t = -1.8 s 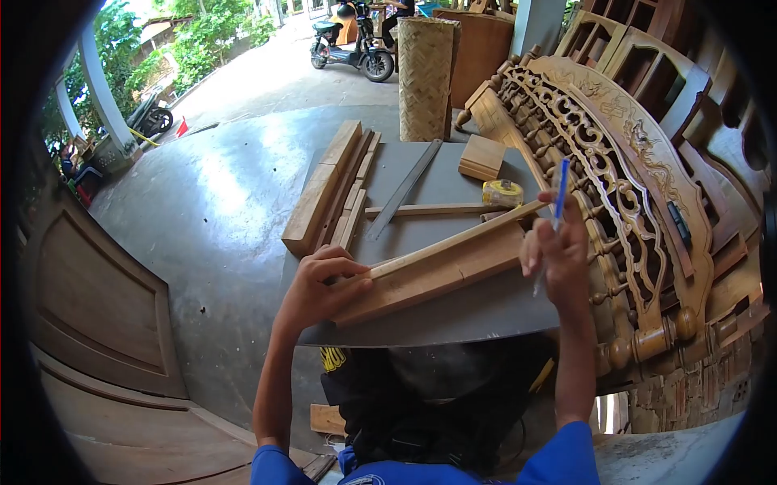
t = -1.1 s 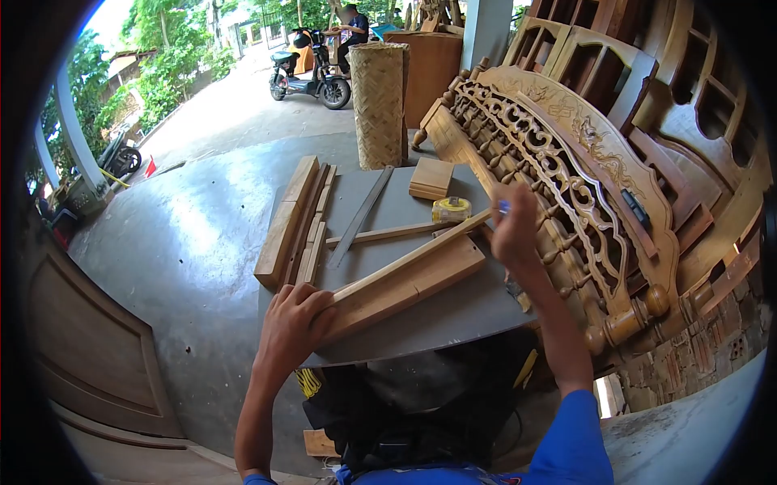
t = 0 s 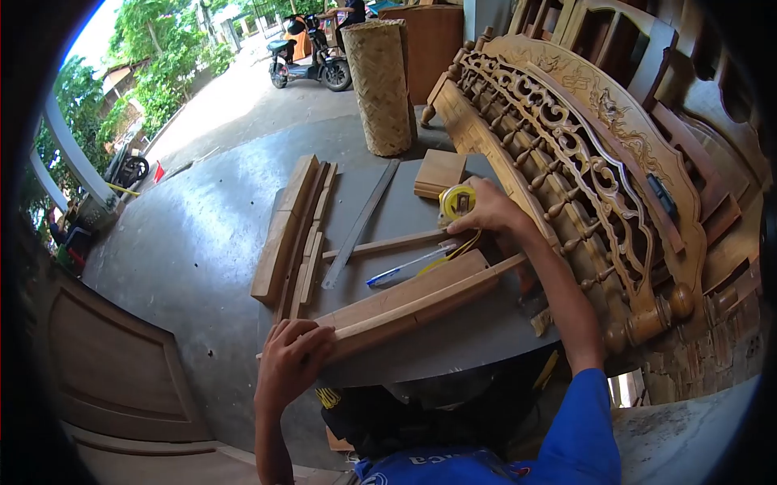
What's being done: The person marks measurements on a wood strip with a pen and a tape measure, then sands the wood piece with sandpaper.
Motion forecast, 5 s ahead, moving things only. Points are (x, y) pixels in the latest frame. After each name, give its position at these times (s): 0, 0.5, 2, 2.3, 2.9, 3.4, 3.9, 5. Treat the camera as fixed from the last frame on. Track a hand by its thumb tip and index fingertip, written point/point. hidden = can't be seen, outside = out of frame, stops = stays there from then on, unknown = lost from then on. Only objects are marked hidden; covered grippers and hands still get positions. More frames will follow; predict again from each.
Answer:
yellow tape measure: (456, 205) (335, 308) (579, 217) (572, 219) (568, 224) (581, 225) (581, 225) (551, 247)
long thin pale wood strip: (407, 310) (295, 347) (407, 316) (419, 308) (419, 307) (425, 299) (426, 297) (409, 312)
left hand: (328, 347)/(328, 331) (275, 307)/(288, 265) (243, 361)/(248, 367) (249, 353)/(253, 362) (253, 350)/(255, 359) (253, 349)/(255, 358) (258, 351)/(258, 360) (266, 348)/(274, 349)
right hand: (450, 228)/(463, 188) (346, 312)/(314, 277) (589, 240)/(586, 197) (575, 249)/(570, 209) (568, 252)/(564, 213) (576, 252)/(577, 214) (577, 252)/(576, 216) (550, 282)/(549, 231)

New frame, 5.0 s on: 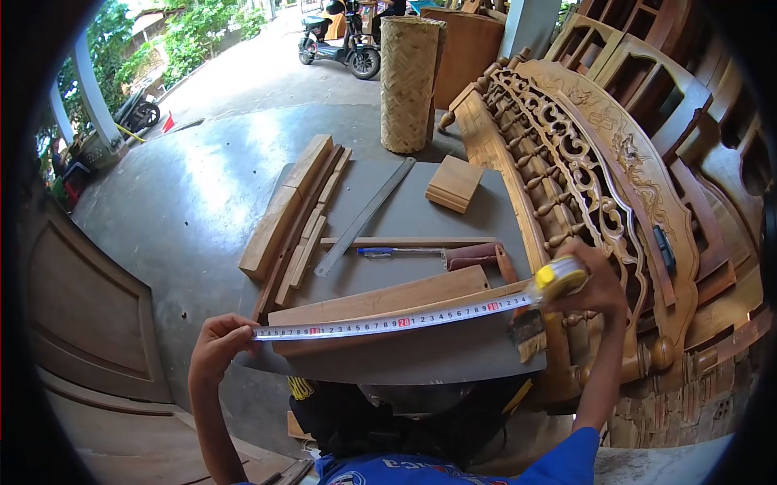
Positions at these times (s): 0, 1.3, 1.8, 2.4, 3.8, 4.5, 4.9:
yellow tape measure: (560, 279) (502, 202) (492, 214) stops
long thin pale wood strip: (401, 315) (383, 318) (385, 316) (403, 310) (425, 301) (541, 270) (533, 201)
reddish-brown sandpaper sheet: (471, 256) (471, 256) (471, 256) (471, 256) (426, 246) (295, 274) (280, 274)
left hand: (247, 326)/(255, 328) (251, 338)/(251, 330) (223, 331)/(224, 322) (235, 325)/(232, 318) (387, 244)/(383, 235) (250, 276)/(272, 288) (289, 305)/(291, 304)
right hand: (548, 311)/(557, 262) (487, 214)/(498, 202) (494, 212)/(505, 206) (535, 271)/(537, 258) (566, 271)/(560, 277) unknown

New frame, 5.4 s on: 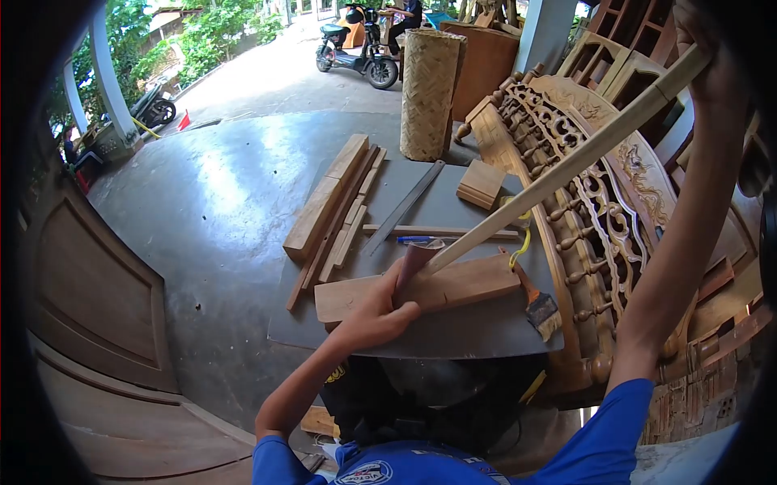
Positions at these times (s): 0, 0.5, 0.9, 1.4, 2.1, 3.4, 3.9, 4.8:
long thin pale wood strip: (559, 176) (557, 229) (598, 324) (540, 236) (503, 406) (536, 282) (430, 290) (456, 249)
reddish-brown sandpaper sheet: (415, 263) (432, 274) (459, 329) (395, 222) (463, 380) (436, 324) (385, 220) (305, 185)
left hand: (416, 307)/(420, 255) (457, 298)/(433, 272) (461, 349)/(451, 341) (403, 221)/(396, 228) (444, 403)/(442, 395) (436, 351)/(429, 356) (350, 193)/(337, 196) (324, 184)/(312, 189)

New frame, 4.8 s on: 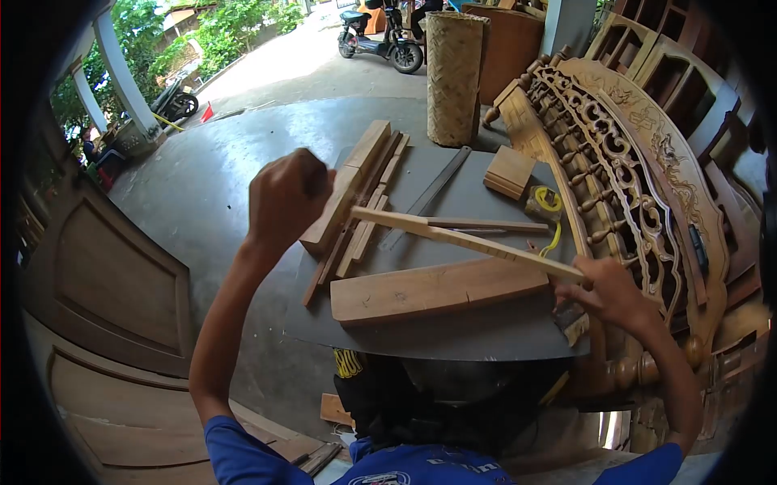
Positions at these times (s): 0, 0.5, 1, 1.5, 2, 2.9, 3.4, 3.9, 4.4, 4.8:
long thin pale wood strip: (480, 245) (493, 268) (478, 280) (485, 273) (559, 253) (513, 271) (549, 263) (459, 275) (450, 278) (469, 272)
reddish-brown sandpaper sheet: (314, 178) (294, 225) (329, 235) (417, 243) (465, 253) (583, 228) (511, 265) (549, 230) (455, 284) (529, 251)
left hand: (335, 177)/(321, 183) (290, 216)/(297, 209) (307, 221)/(324, 215) (390, 223)/(405, 228) (428, 234)/(441, 238) (440, 286)/(436, 277) (438, 287)/(437, 274) (396, 295)/(395, 284) (401, 297)/(398, 289) (405, 300)/(401, 293)
right hand: (556, 291)/(575, 290) (547, 275)/(545, 259) (544, 267)/(530, 254) (527, 269)/(521, 250) (487, 250)/(476, 229) (566, 236)/(562, 230) (499, 281)/(499, 245) (528, 247)/(534, 226) (470, 299)/(470, 261) (497, 269)/(506, 236)

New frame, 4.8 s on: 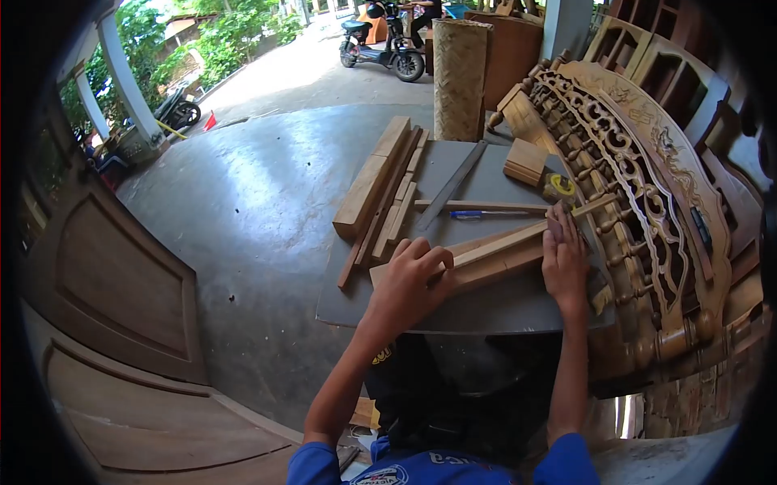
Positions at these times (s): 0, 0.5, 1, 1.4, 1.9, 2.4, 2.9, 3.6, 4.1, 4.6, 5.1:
long thin pale wood strip: (510, 240) (541, 237) (549, 237) (531, 241) (530, 238) (534, 232) (533, 215) (496, 194) (484, 195) (491, 190) (499, 185)
reddish-brown sandpaper sheet: (556, 226) (493, 260) (495, 261) (596, 205) (586, 207) (572, 211) (589, 210) (550, 160) (494, 178) (541, 156) (469, 203)
left hand: (448, 273)/(444, 265) (454, 266)/(451, 258) (453, 264)/(447, 261) (453, 262)/(443, 258) (454, 268)/(455, 257) (461, 253)/(458, 249) (455, 226)/(451, 221) (426, 241)/(421, 240) (425, 240)/(419, 241) (429, 238)/(423, 244) (431, 244)/(424, 248)
right hand: (529, 243)/(534, 213) (484, 282)/(480, 250) (470, 286)/(469, 247) (594, 202)/(589, 193) (586, 217)/(578, 208) (576, 221)/(570, 203) (587, 220)/(581, 206) (542, 176)/(536, 154) (503, 174)/(495, 165) (516, 166)/(511, 154) (476, 222)/(459, 198)

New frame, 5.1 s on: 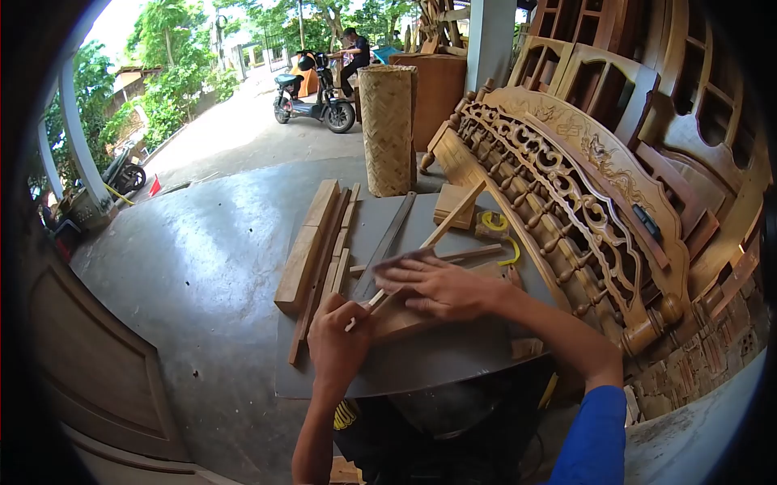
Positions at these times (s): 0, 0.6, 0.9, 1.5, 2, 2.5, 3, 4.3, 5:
long thin pale wood strip: (425, 245) (417, 266) (412, 272) (409, 274) (415, 268) (411, 273) (409, 270) (425, 245) (416, 253)
reddish-brown sandpaper sheet: (401, 264) (432, 229) (422, 238) (430, 245) (437, 238) (419, 246) (415, 240) (401, 263) (454, 198)
right hand: (410, 283)/(390, 261) (426, 239)/(420, 227) (415, 260)/(405, 239) (409, 279)/(398, 254) (420, 270)/(408, 247) (412, 262)/(405, 242) (416, 257)/(405, 241) (405, 279)/(394, 259) (438, 210)/(439, 195)

